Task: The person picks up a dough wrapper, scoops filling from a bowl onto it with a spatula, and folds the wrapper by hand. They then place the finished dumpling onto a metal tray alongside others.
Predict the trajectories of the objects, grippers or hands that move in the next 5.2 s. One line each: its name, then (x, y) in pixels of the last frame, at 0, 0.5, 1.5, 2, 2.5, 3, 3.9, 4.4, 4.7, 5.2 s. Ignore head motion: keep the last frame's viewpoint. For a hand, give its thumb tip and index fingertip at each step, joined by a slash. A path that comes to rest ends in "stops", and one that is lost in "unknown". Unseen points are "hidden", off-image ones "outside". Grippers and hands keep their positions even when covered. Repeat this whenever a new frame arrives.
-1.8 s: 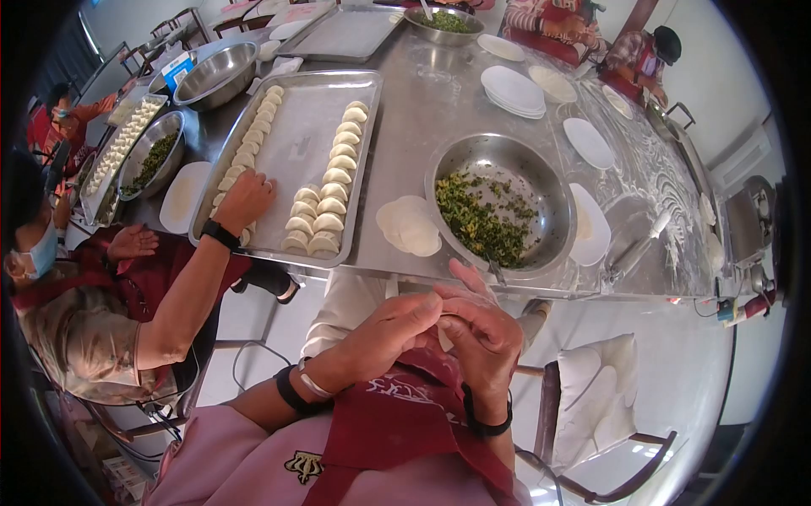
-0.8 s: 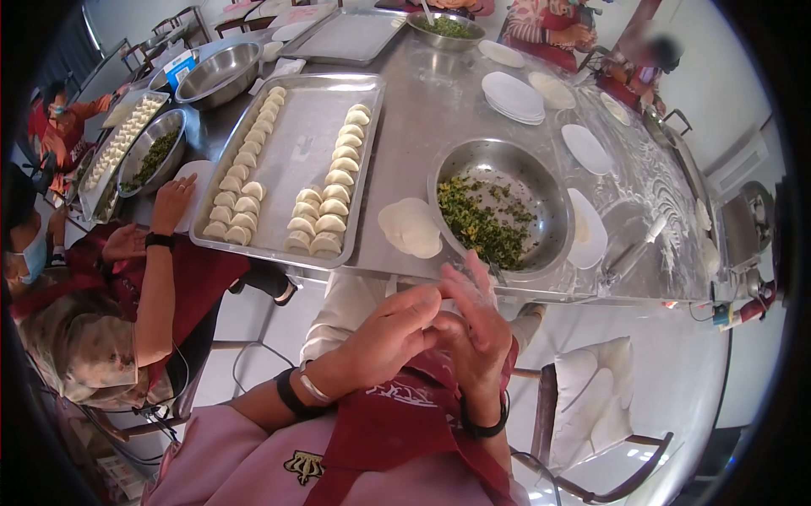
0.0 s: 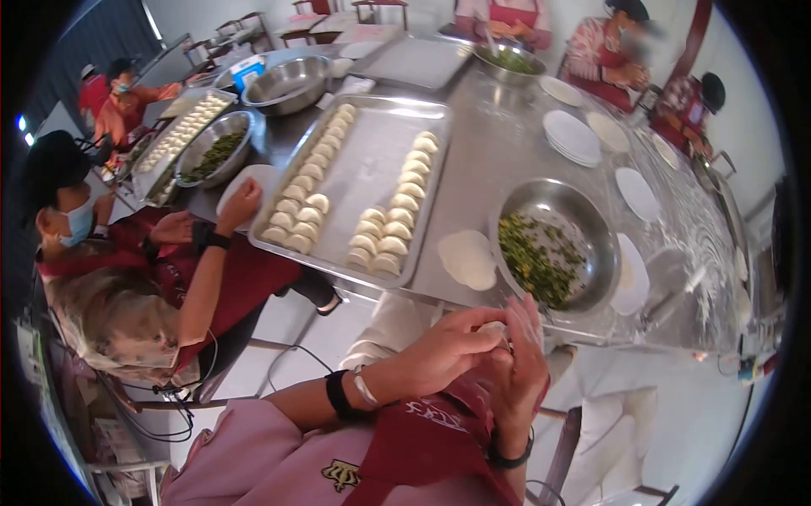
folded white dumpling: (492, 334) (383, 188) (384, 200) (377, 203) stops
round dough wrapper: (468, 259) (468, 259) (468, 259) (468, 259) (479, 271) (472, 281) (474, 268) (478, 242) (509, 233) (513, 238)
flat metal spatula: (547, 313) (547, 313) (547, 313) (547, 313) (547, 313) (547, 301) (548, 254) (549, 245) (559, 242) (544, 254)
left hand: (495, 330)/(512, 313) (383, 193)/(393, 185) (380, 203)/(389, 197) (471, 250)/(476, 239) (472, 258)/(474, 251) (466, 273)/(459, 267) (461, 256)/(476, 246) (468, 226)/(485, 222) (502, 207)/(519, 211) (506, 209)/(523, 215)
right hand: (498, 340)/(505, 312) (512, 344)/(513, 329) (515, 339)/(517, 325) (514, 340)/(517, 328) (561, 331)/(574, 311) (553, 302)/(556, 294) (566, 248)/(566, 249) (571, 250)/(566, 248) (589, 247)/(584, 245) (564, 272)/(563, 263)

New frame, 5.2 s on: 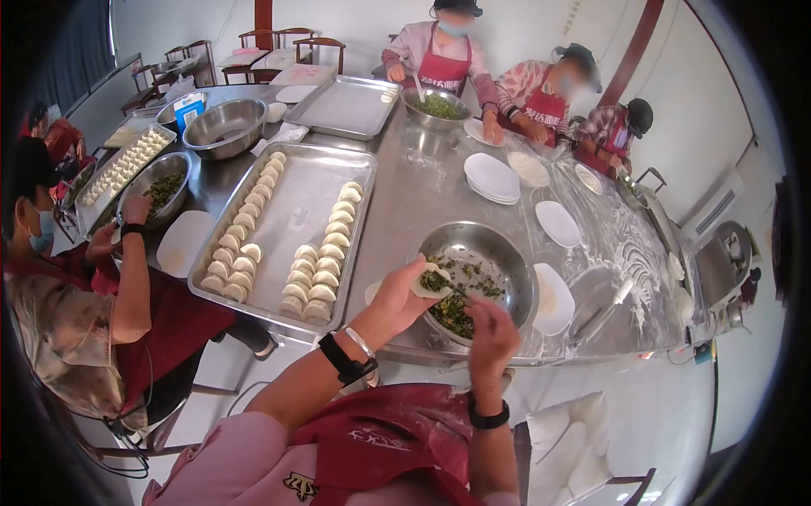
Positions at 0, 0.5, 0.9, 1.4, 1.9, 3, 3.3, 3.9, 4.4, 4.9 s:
round dough wrapper: (432, 281) (430, 305) (429, 309) (433, 305) (441, 300) (436, 321) (444, 333) (442, 336) (445, 325) (445, 336)
flat metal spatula: (460, 293) (473, 310) (475, 311) (469, 317) (472, 314) (465, 348) hidden hidden hidden hidden
left hand: (423, 256)/(439, 260) (418, 276)/(442, 283) (413, 281)/(438, 289) (407, 272)/(444, 284) (401, 267)/(452, 279) (416, 292)/(441, 296) (432, 312)/(455, 311) (450, 339)/(457, 319) (439, 332)/(443, 309) (444, 345)/(451, 323)
right hand: (479, 307)/(477, 300) (499, 307)/(494, 303) (505, 309)/(497, 304) (496, 317)/(490, 313) (496, 321)/(490, 315) (460, 351)/(468, 334) (454, 348)/(460, 338) (457, 336)/(462, 322) (455, 341)/(467, 323) (456, 345)/(465, 335)

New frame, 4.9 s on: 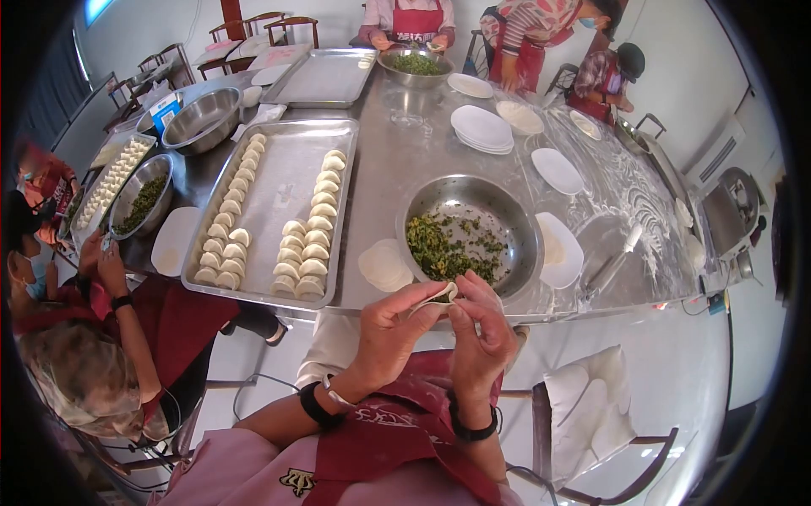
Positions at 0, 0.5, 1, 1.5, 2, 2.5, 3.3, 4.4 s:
round dough wrapper: (437, 299) (430, 308) (424, 311) (421, 318) (424, 314) (426, 316) (422, 314) (426, 345)
left hand: (436, 309)/(442, 284) (431, 311)/(436, 287) (420, 315)/(433, 293) (422, 323)/(439, 295) (429, 328)/(437, 280) (427, 330)/(437, 298) (425, 329)/(440, 309) (430, 346)/(440, 304)
right hand: (450, 308)/(459, 296) (436, 313)/(447, 299) (431, 319)/(440, 298) (423, 325)/(428, 310) (434, 320)/(440, 302) (435, 319)/(439, 308) (424, 324)/(429, 303) (419, 340)/(424, 327)

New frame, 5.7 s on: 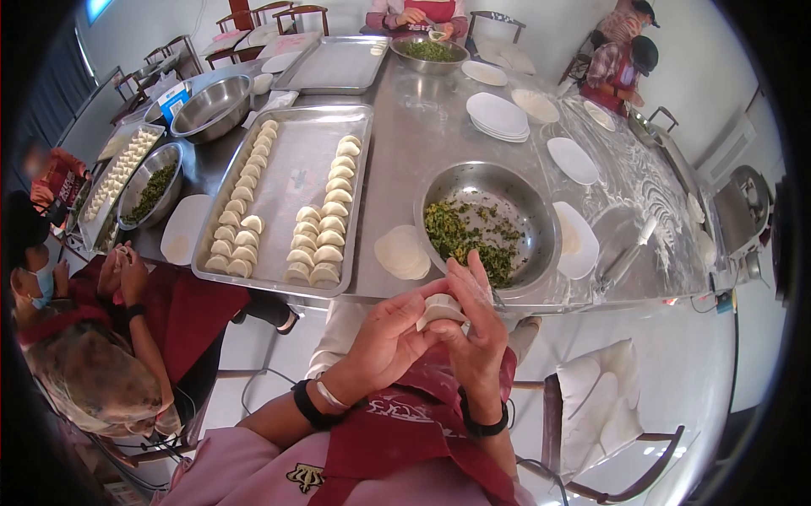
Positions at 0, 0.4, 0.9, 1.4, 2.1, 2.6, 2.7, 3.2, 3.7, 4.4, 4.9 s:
round dough wrapper: (441, 311) (445, 313) (439, 317) (433, 330) (438, 316) (440, 334) (440, 336) (434, 331) (433, 325) (390, 252) (312, 191)
left hand: (419, 299)/(449, 284) (428, 308)/(454, 281) (423, 306)/(453, 289) (419, 303)/(452, 304) (416, 304)/(449, 302) (417, 306)/(453, 312) (418, 307)/(453, 315) (422, 306)/(456, 314) (422, 299)/(452, 297) (391, 256)/(402, 236) (309, 190)/(317, 182)
right hand: (439, 310)/(443, 279) (446, 307)/(454, 280) (450, 313)/(452, 299) (438, 333)/(437, 317) (439, 318)/(441, 307) (435, 323)/(433, 315) (434, 325)/(431, 315) (428, 328)/(423, 312) (436, 321)/(434, 298) (453, 308)/(453, 284) (466, 307)/(465, 295)

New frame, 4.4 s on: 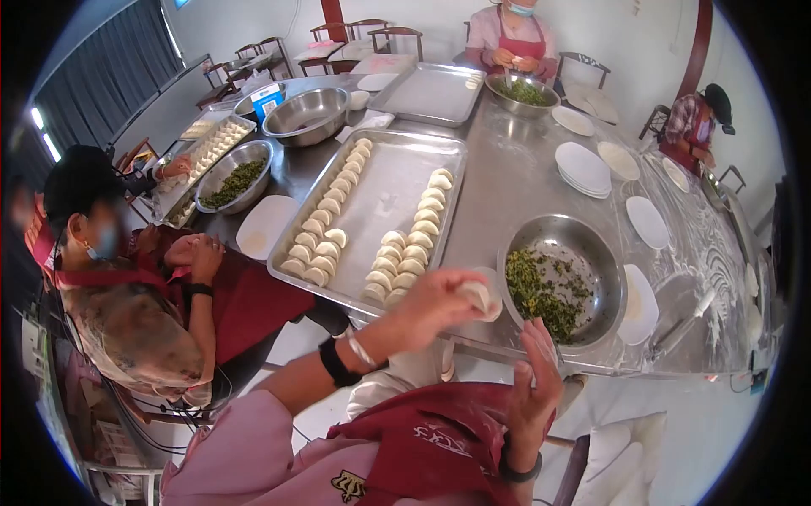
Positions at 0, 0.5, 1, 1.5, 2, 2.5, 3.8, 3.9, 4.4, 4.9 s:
round dough wrapper: (475, 296) (401, 217) (401, 220) (401, 224) stops
round dough wrapper: (488, 286) (488, 286) (488, 286) (488, 286) (487, 305) (483, 305) (485, 324) (491, 311) (497, 297) (500, 300)
flat metal spatula: (556, 350) (556, 350) (556, 350) (556, 350) (556, 350) hidden (591, 309) (588, 308) (566, 284) (567, 291)
left hand: (474, 299)/(487, 282) (398, 216)/(407, 209) (398, 227)/(401, 218) (409, 225)/(413, 208) (476, 299)/(488, 289) (469, 288)/(470, 287) (477, 313)/(491, 307) (481, 300)/(496, 296) (488, 287)/(502, 283) (491, 287)/(505, 286)
right hand: (521, 358)/(525, 335) (531, 359)/(532, 347) (529, 357)/(532, 345) (536, 364)/(540, 353) (540, 373)/(543, 360) (566, 362)/(586, 343) (614, 307)/(613, 306) (609, 301)/(607, 302) (583, 277)/(580, 278) (581, 288)/(578, 285)

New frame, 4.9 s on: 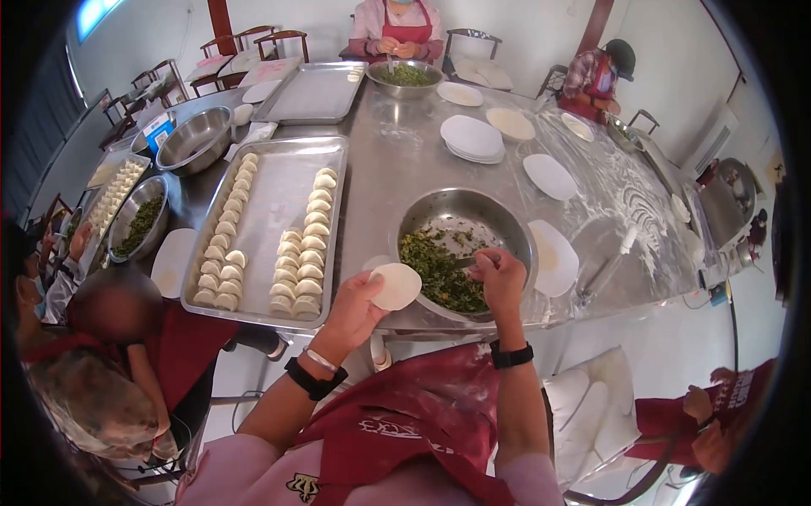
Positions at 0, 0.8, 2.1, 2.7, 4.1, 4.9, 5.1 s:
round dough wrapper: (394, 286) (395, 287) (393, 283) (407, 263) (411, 273) (422, 286) (418, 285)
flat metal spatula: (466, 262) (464, 261) (464, 259) (481, 252) (476, 277) (470, 282) (466, 288)
left hand: (382, 275)/(398, 271) (384, 277)/(398, 272) (382, 270)/(397, 265) (399, 253)/(411, 243) (398, 256)/(419, 254) (405, 264)/(429, 264) (401, 264)/(426, 266)
right hand: (480, 256)/(477, 254) (471, 263)/(473, 259) (485, 258)/(479, 255) (508, 251)/(498, 248) (509, 275)/(501, 271) (501, 275)/(492, 273) (494, 282)/(488, 278)

